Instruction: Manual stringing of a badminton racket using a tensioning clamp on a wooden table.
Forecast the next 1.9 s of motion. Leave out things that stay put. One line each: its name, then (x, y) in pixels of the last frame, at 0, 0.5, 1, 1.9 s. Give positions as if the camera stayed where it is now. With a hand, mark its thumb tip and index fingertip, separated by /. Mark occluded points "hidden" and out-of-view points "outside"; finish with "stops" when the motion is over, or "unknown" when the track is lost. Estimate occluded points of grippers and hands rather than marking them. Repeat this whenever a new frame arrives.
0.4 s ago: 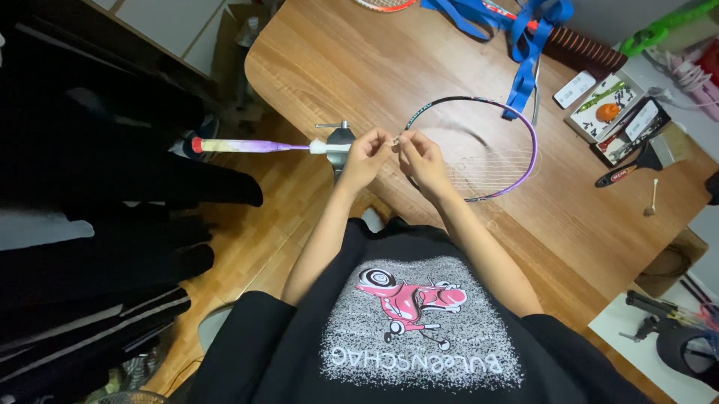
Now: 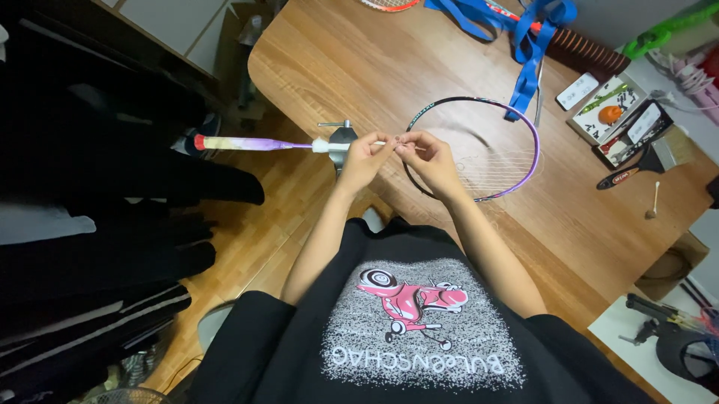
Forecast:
right hand: (401, 147)/(398, 141) (422, 132)/(423, 131) (407, 139)/(403, 143) (401, 146)/(403, 146)

